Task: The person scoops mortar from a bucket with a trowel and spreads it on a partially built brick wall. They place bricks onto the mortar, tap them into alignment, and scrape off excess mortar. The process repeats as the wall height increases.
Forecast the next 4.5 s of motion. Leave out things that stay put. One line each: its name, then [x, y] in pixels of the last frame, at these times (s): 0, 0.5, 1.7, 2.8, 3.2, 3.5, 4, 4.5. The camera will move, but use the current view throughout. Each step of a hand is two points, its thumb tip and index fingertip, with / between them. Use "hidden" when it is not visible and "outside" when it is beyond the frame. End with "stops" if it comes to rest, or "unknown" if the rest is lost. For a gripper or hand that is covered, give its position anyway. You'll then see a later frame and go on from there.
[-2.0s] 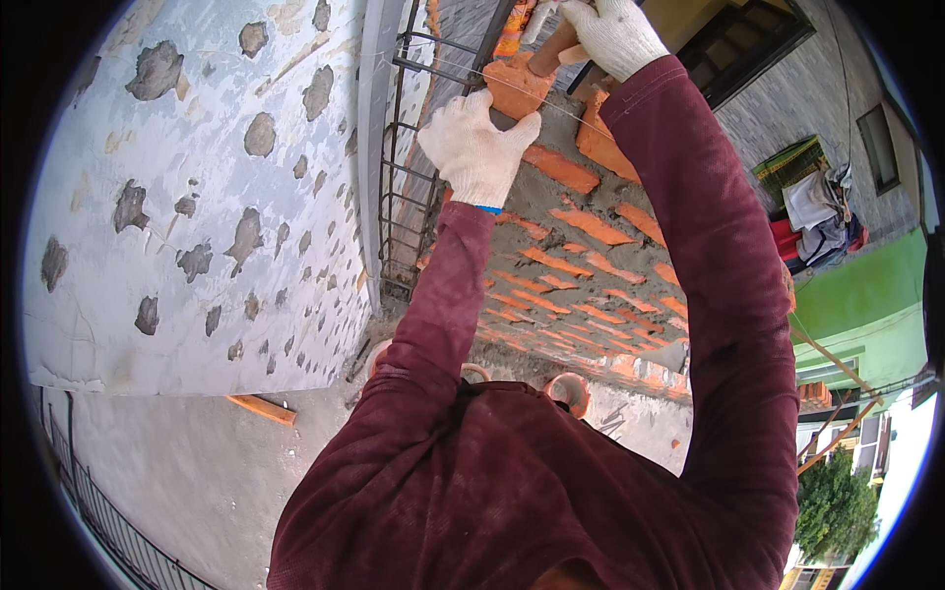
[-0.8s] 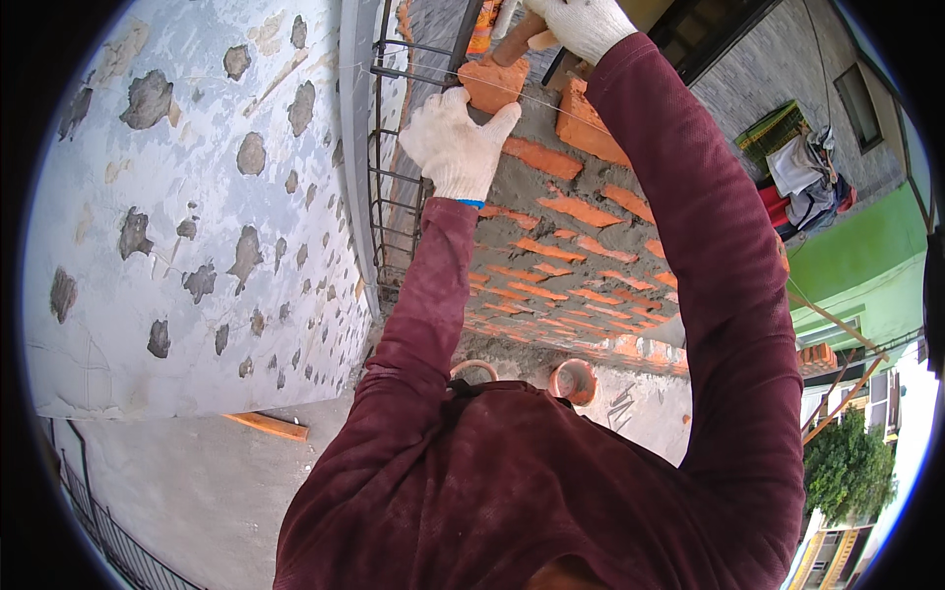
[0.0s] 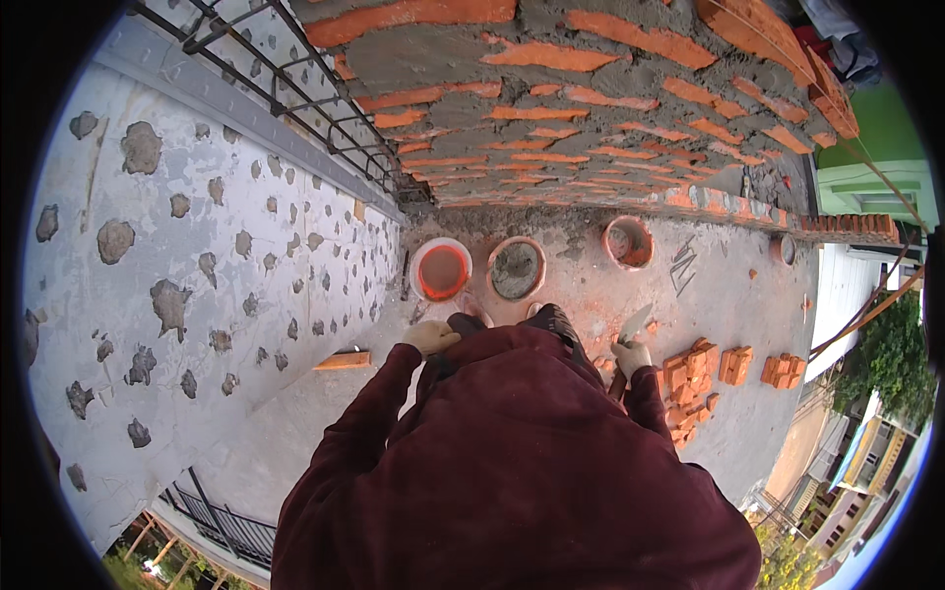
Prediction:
steel trowel with wooden handle: [632, 330] [562, 292] [517, 286] hidden outside outside outside outside
left hand: [458, 333]/[448, 337] [511, 406]/[482, 387] [499, 422]/[479, 398] [423, 315]/[421, 314] [410, 295]/[415, 304] [440, 285]/[441, 293] [432, 287]/[429, 292] [439, 297]/[437, 299]
right hand: [618, 335]/[621, 339] [577, 315]/[578, 311] [515, 304]/[518, 301] outside outside outside unknown

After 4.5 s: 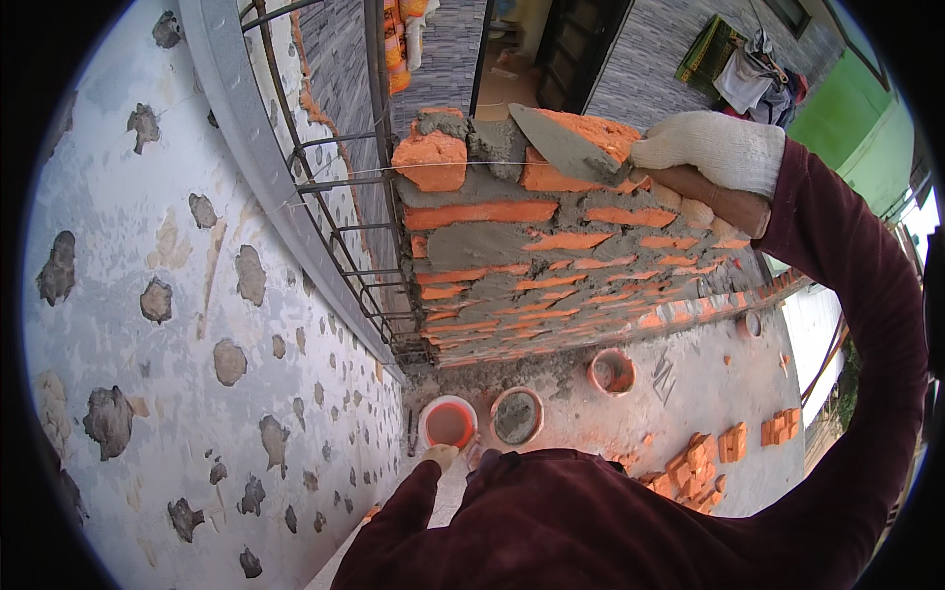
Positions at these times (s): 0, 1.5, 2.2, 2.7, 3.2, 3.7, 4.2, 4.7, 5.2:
steel trowel with wooden handle: [605, 162] [493, 246] [581, 350] [626, 414] [557, 422] [527, 424] [527, 419] [642, 377] [716, 147]
left hand: [457, 448]/[453, 451] [433, 452]/[431, 456] [446, 471]/[445, 473] [529, 500]/[518, 496] [573, 530]/[540, 519] [565, 533]/[542, 528] [563, 531]/[540, 525] [541, 483]/[517, 480] [498, 465]/[476, 465]
right hand: [641, 152]/[641, 172] [489, 322]/[500, 298] [590, 396]/[595, 381] [632, 440]/[632, 433] [563, 434]/[561, 430] [537, 431]/[538, 429] [549, 428]/[550, 422] [686, 388]/[681, 380] [750, 198]/[750, 173]

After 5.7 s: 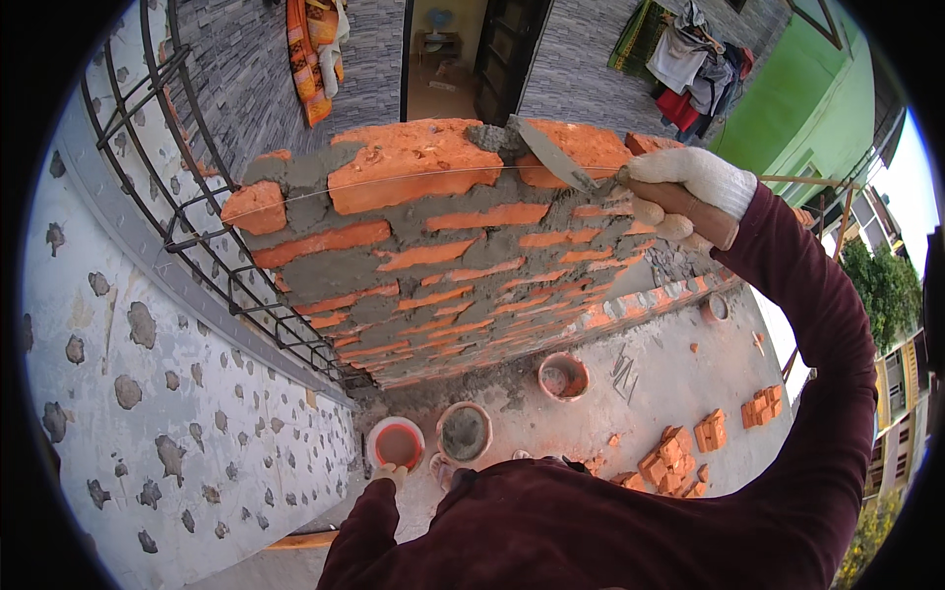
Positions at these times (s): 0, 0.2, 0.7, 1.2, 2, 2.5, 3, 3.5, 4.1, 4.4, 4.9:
steel trowel with wooden handle: [588, 177] [564, 169] [527, 155] [542, 154] [582, 217] [514, 419] [477, 444] [470, 446] [481, 432] [483, 428] [594, 368]
left hand: [404, 466]/[399, 468] [409, 451]/[404, 454] [399, 471]/[394, 470] [415, 464]/[413, 469] [471, 488]/[468, 489] [537, 520]/[510, 521] [533, 531]/[515, 529] [531, 534]/[515, 530] [536, 535]/[520, 531] [527, 534]/[511, 527] [474, 513]/[455, 504]
right hand: [634, 158]/[618, 187] [611, 172]/[600, 187] [590, 164]/[588, 164] [564, 142]/[578, 167] [607, 264]/[611, 241] [537, 421]/[534, 417] [482, 449]/[494, 445] [482, 455]/[489, 453] [506, 439]/[507, 433] [510, 438]/[507, 433] [649, 383]/[635, 375]

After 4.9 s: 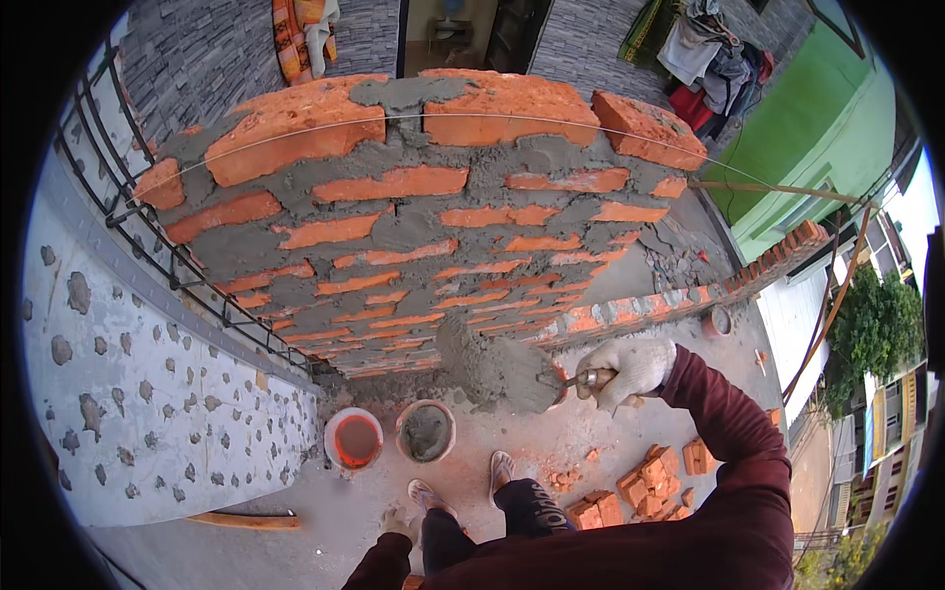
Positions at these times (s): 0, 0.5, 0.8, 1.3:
steel trowel with wooden handle: [534, 381] [666, 93] [712, 123] [646, 141]
left hand: [420, 519]/[403, 506] [403, 490]/[383, 486] [415, 482]/[396, 478] [380, 447]/[373, 448]
right hand: [604, 408]/[588, 395] [716, 143]/[707, 124] [747, 148]/[745, 168] [671, 140]/[679, 168]

